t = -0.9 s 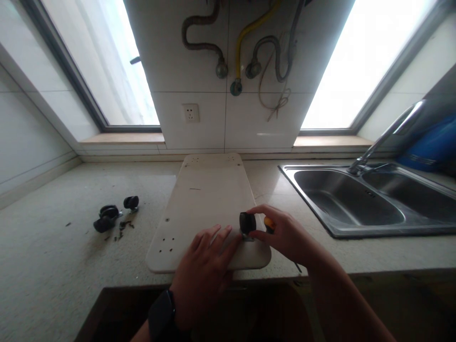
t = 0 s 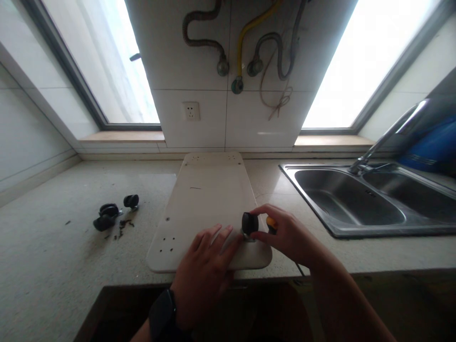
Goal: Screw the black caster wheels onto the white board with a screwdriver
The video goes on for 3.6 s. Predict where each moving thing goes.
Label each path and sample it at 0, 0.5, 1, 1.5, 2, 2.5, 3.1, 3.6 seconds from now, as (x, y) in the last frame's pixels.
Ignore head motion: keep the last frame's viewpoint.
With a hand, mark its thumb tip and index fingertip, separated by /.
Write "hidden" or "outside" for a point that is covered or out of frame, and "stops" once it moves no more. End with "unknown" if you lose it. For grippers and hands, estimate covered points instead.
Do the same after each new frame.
yellow and black screwdriver: (272, 225) (272, 225) (272, 225) (273, 225) (273, 224) (281, 225) (282, 233) (279, 237)
right hand: (254, 234)/(251, 217) (255, 233)/(251, 216) (254, 233)/(251, 216) (255, 234)/(251, 216) (255, 233)/(253, 214) (261, 228)/(261, 214) (264, 232)/(262, 226) (265, 235)/(261, 233)

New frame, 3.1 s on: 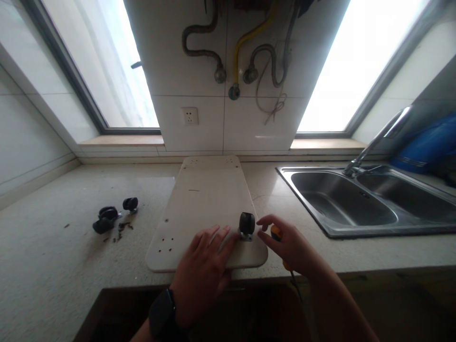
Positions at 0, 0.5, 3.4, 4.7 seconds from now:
yellow and black screwdriver: (276, 233) (274, 236) (277, 280) (260, 277)
left hand: (223, 265)/(239, 234) (223, 264)/(235, 233) (158, 269)/(160, 268) (182, 313)/(184, 273)
right hand: (260, 232)/(258, 226) (261, 234)/(257, 233) (294, 254)/(297, 249) (287, 254)/(288, 250)

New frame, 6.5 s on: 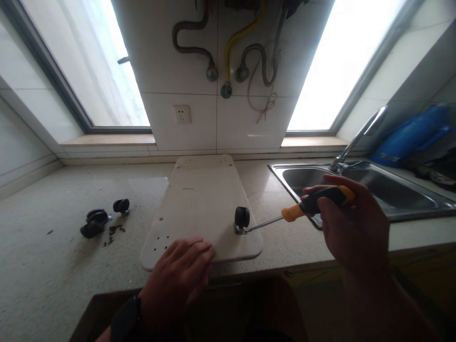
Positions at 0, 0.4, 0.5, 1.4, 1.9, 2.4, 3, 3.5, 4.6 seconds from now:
yellow and black screwdriver: hidden (289, 210) (288, 211) (286, 213) (288, 214) (287, 215) (257, 200) (257, 203) (271, 205)
left hand: (205, 264)/(218, 255) (186, 254)/(199, 248) (178, 247)/(189, 241) (155, 224)/(160, 222) (156, 224)/(161, 222) (154, 224)/(161, 223) (154, 224)/(161, 223) (154, 225)/(161, 223) (233, 230)/(257, 209)

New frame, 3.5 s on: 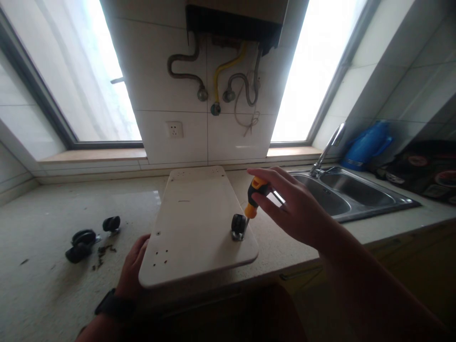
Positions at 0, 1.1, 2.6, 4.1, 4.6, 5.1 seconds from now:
yellow and black screwdriver: (252, 207) (263, 208) (263, 210) (262, 210) (259, 209) (258, 211)
white board: (198, 218) (209, 211) stops
left hand: (151, 240)/(157, 238) (231, 236)/(251, 214) (238, 234)/(244, 216) (237, 233)/(239, 215) (238, 233)/(239, 215) (236, 233)/(236, 210)
right hand: (256, 198)/(248, 174) (270, 202)/(263, 174) (263, 202)/(263, 181) (259, 198)/(263, 179) (264, 201)/(260, 174) (265, 200)/(257, 171)

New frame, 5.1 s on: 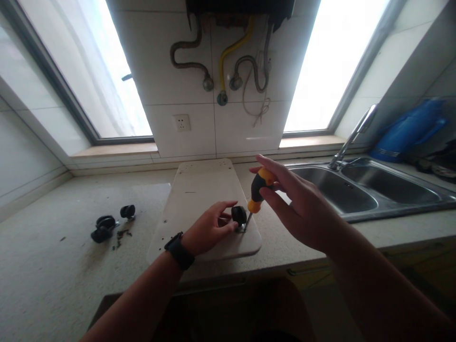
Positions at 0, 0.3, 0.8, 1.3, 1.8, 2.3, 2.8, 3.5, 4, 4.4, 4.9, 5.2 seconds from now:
yellow and black screwdriver: (254, 203) (254, 201) (252, 202) (252, 197) (252, 198) (250, 199) (251, 199) (249, 200) (250, 199) (245, 202) stops
left hand: (237, 225)/(238, 203) (220, 246)/(225, 248) (229, 252)/(238, 274) (232, 252)/(233, 275) (231, 252)/(234, 278) stops
right hand: (263, 192)/(255, 161) (254, 191)/(254, 170) (261, 190)/(244, 165) (256, 181)/(243, 155) (252, 183)/(244, 161) (239, 186)/(249, 168) (242, 190)/(244, 173) (240, 189)/(245, 173) (242, 186)/(254, 174) (251, 192)/(238, 170) (248, 185)/(238, 161) (245, 190)/(238, 170)

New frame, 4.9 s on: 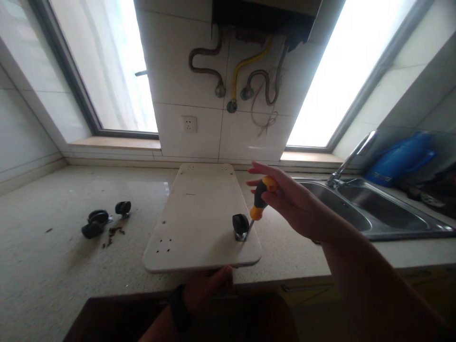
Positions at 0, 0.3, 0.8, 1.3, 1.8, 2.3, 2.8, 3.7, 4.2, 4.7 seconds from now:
right hand: (261, 196)/(252, 171) (257, 200)/(251, 179) (263, 202)/(248, 176) (263, 197)/(253, 167) (256, 190)/(262, 180) (254, 194)/(265, 185) (260, 199)/(256, 180) (266, 197)/(258, 174) (267, 196)/(259, 172) (258, 201)/(274, 191)

